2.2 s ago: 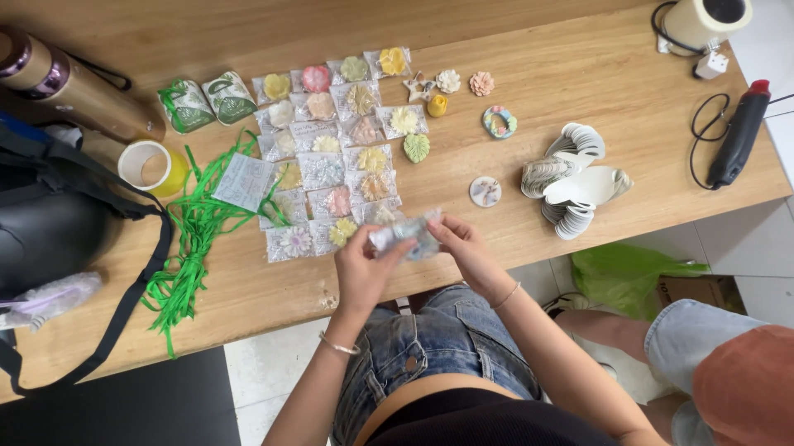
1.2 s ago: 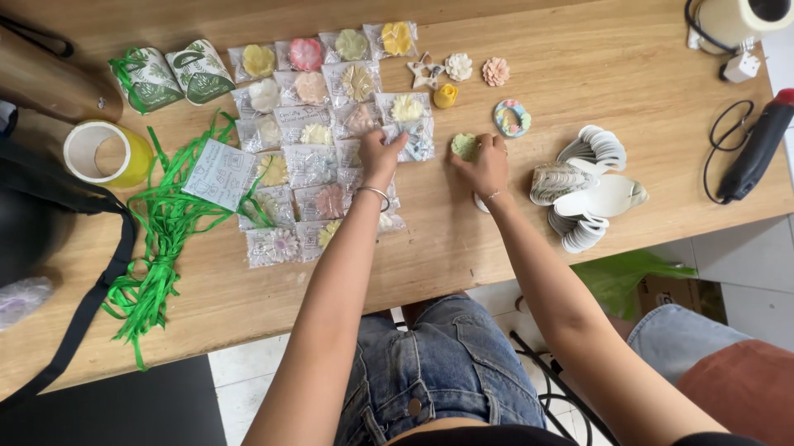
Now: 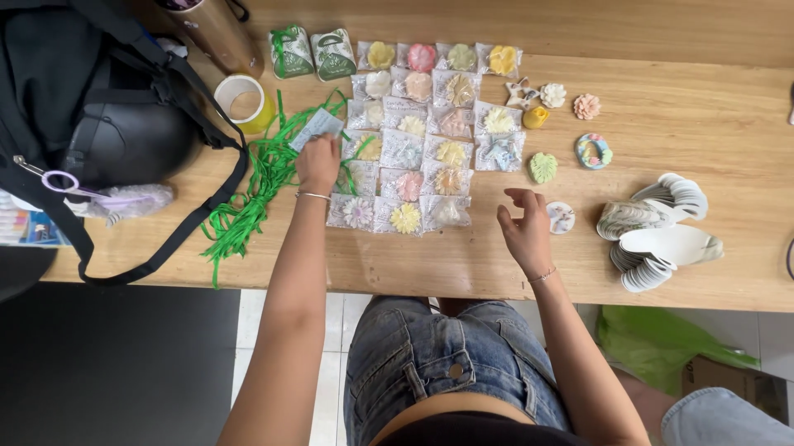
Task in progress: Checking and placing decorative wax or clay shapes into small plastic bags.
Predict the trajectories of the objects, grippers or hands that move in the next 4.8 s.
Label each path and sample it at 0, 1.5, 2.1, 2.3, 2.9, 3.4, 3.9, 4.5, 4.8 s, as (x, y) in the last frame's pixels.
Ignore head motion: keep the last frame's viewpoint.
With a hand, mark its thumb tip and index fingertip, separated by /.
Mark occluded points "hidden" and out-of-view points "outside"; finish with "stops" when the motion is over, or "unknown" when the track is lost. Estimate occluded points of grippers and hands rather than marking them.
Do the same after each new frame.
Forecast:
small printed plastic bag: (318, 130) (460, 215) (453, 213) (458, 216) (469, 251) (457, 251) (465, 238) (485, 243) (481, 264)
left hand: (337, 142)/(330, 141) (364, 178)/(413, 166) (450, 206)/(459, 191) (453, 210)/(465, 197) (485, 213)/(463, 169) (457, 194)/(458, 193) (482, 215)/(487, 206) (511, 283)/(501, 197) (489, 337)/(508, 218)
right hand: (501, 207)/(508, 191) (500, 215)/(506, 222) (469, 214)/(486, 176) (495, 193)/(483, 183) (491, 216)/(486, 203) (449, 251)/(467, 215) (457, 258)/(462, 233) (476, 278)/(472, 263) (483, 307)/(473, 289)

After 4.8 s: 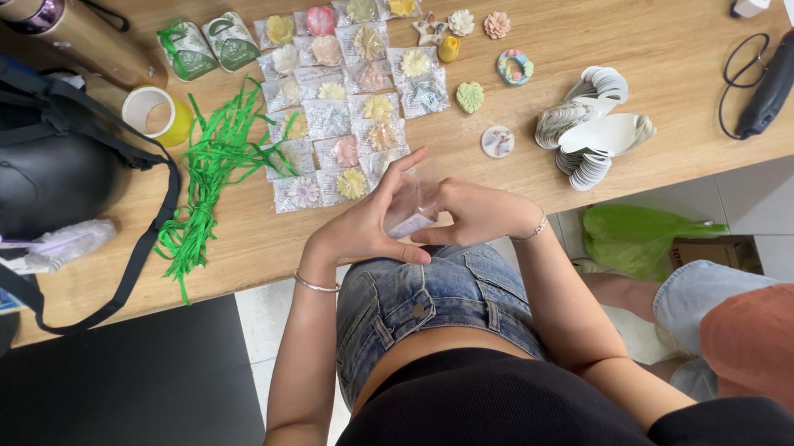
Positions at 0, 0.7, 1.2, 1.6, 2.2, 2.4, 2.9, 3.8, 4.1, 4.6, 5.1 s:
green leaf-shaped wax piece: (469, 97) (469, 97) (470, 102) (456, 87) (436, 84) (426, 88) (429, 82) (447, 82) (451, 79) (457, 75) (447, 83)
small printed plastic bag: (411, 203) (391, 187) (373, 190) (379, 187) (375, 198) (378, 197) stops
left hand: (428, 266)/(422, 150) (410, 226)/(377, 143) (398, 214)/(354, 141) (402, 213)/(357, 138) (401, 224)/(355, 146) (402, 224)/(356, 145) (402, 222)/(356, 142) (404, 220)/(362, 142) stops
right hand: (422, 243)/(410, 229) (467, 112)/(463, 103) (458, 119)/(482, 89) (440, 107)/(467, 75) (421, 114)/(437, 50) (450, 96)/(437, 46) (463, 95)/(444, 42) (484, 80)/(417, 73) (493, 75)/(420, 55) (492, 72)/(442, 52) (468, 77)/(416, 82)

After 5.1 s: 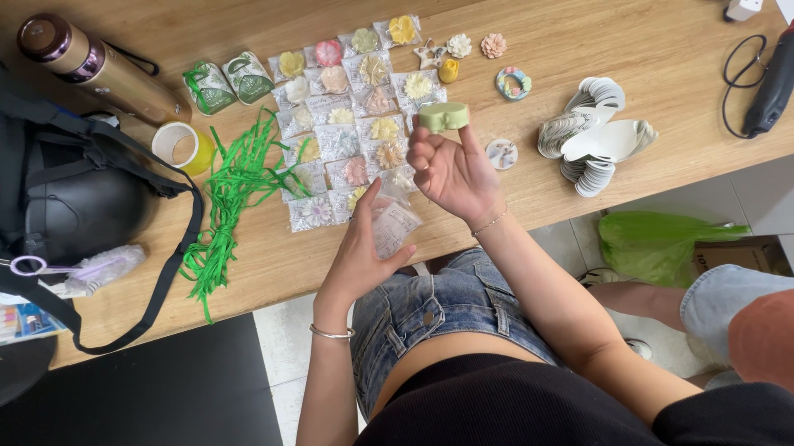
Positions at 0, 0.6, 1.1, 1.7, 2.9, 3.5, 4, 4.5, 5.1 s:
green leaf-shaped wax piece: (444, 118) (429, 118) (427, 120) (438, 112) (432, 118) (414, 141) (431, 132) (434, 132) (439, 120)
right hand: (465, 109)/(416, 118) (464, 123)/(430, 87) (457, 113)/(435, 86) (476, 111)/(427, 91) (448, 144)/(418, 109) (422, 158)/(425, 118) (408, 161)/(445, 110) (411, 154)/(453, 108) (453, 145)/(448, 99)

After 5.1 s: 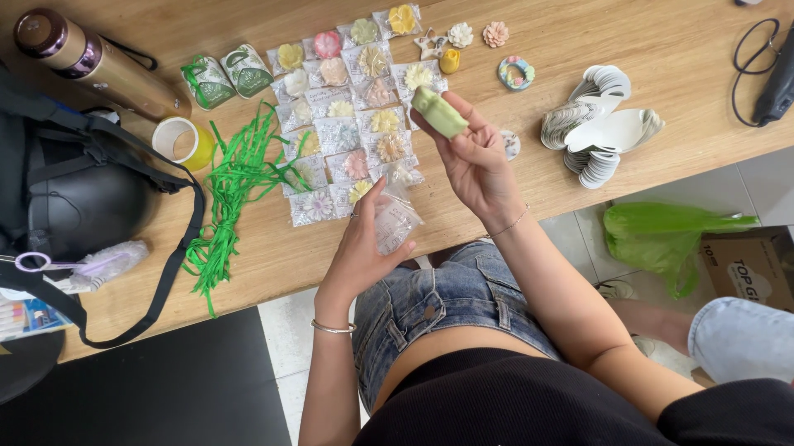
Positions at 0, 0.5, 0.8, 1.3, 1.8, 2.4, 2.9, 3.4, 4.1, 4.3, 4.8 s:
green leaf-shaped wax piece: (439, 113) (460, 119) (458, 118) (447, 117) (453, 119) (449, 138) (477, 134) (441, 149) (413, 161) (405, 163) (400, 201)
left hand: (414, 246)/(379, 178) (413, 245)/(379, 177) (413, 245)/(379, 178) (414, 246)/(379, 178) (415, 245)/(380, 176) (415, 246)/(381, 176) (415, 246)/(380, 177) (413, 239)/(371, 167) (414, 233)/(370, 160) (413, 229)/(365, 157) (404, 232)/(365, 160)
right hand: (454, 139)/(449, 91) (493, 123)/(443, 99) (493, 116)/(448, 88) (477, 108)/(430, 98) (494, 106)/(440, 101) (478, 131)/(443, 99) (471, 107)/(456, 124) (473, 100)/(438, 144) (417, 147)/(419, 144) (416, 155)/(415, 145) (406, 196)/(394, 178)

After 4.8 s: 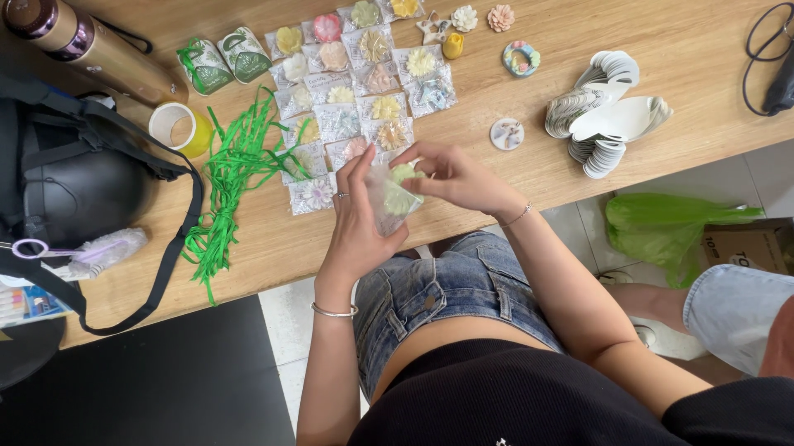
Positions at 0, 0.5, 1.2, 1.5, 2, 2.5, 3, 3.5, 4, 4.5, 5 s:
green leaf-shaped wax piece: (402, 190) (394, 190) (388, 180) (381, 183) (370, 186) (373, 197) (419, 207) (408, 189) (418, 196) (410, 187) (414, 196)
small printed plastic bag: (392, 198) (399, 193) (400, 185) (396, 184) (378, 183) (383, 191) (414, 190) (411, 181) (413, 181) (401, 173) (408, 182)
left hand: (405, 222)/(367, 146) (420, 221)/(376, 131) (391, 190)/(388, 166) (390, 186)/(388, 168) (381, 183)/(368, 159) (386, 198)/(375, 172) (388, 183)/(404, 180) (388, 172)/(401, 182) (413, 199)/(381, 146) (412, 191)/(395, 155) (417, 200)/(404, 163)
right hand: (408, 184)/(396, 166) (409, 188)/(397, 170) (414, 174)/(401, 152) (419, 163)/(401, 157) (417, 191)/(413, 186) (423, 207)/(437, 195) (432, 139)/(428, 144) (429, 153)/(432, 110) (427, 161)/(430, 162) (433, 156)/(432, 166) (425, 162)/(418, 166)

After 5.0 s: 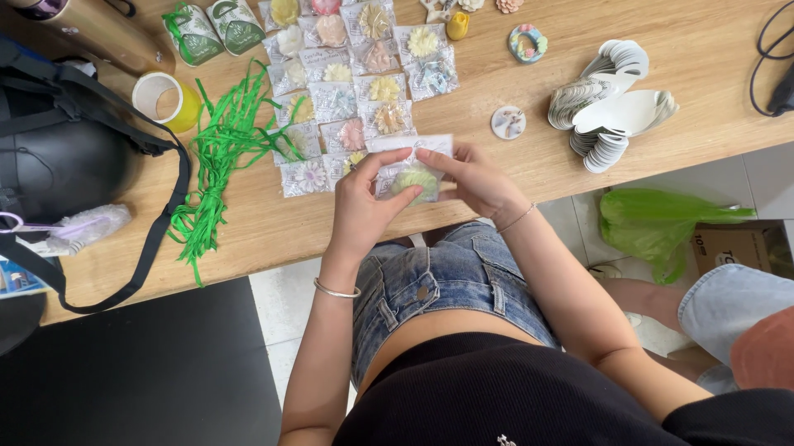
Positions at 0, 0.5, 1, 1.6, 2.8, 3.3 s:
green leaf-shaped wax piece: (416, 183) (418, 182) (409, 183) (438, 114) (430, 137) (430, 137)
small printed plastic bag: (409, 168) (413, 176) (403, 183) (438, 114) (430, 136) (430, 136)
left hand: (418, 188)/(406, 149) (418, 195)/(404, 176) (401, 182)/(385, 171) (376, 202)/(370, 192) (314, 153)/(304, 138) outside
right hand: (428, 148)/(419, 153) (437, 155)/(442, 160) (422, 184)/(410, 169) (446, 107)/(444, 115) (409, 94)/(413, 82) outside

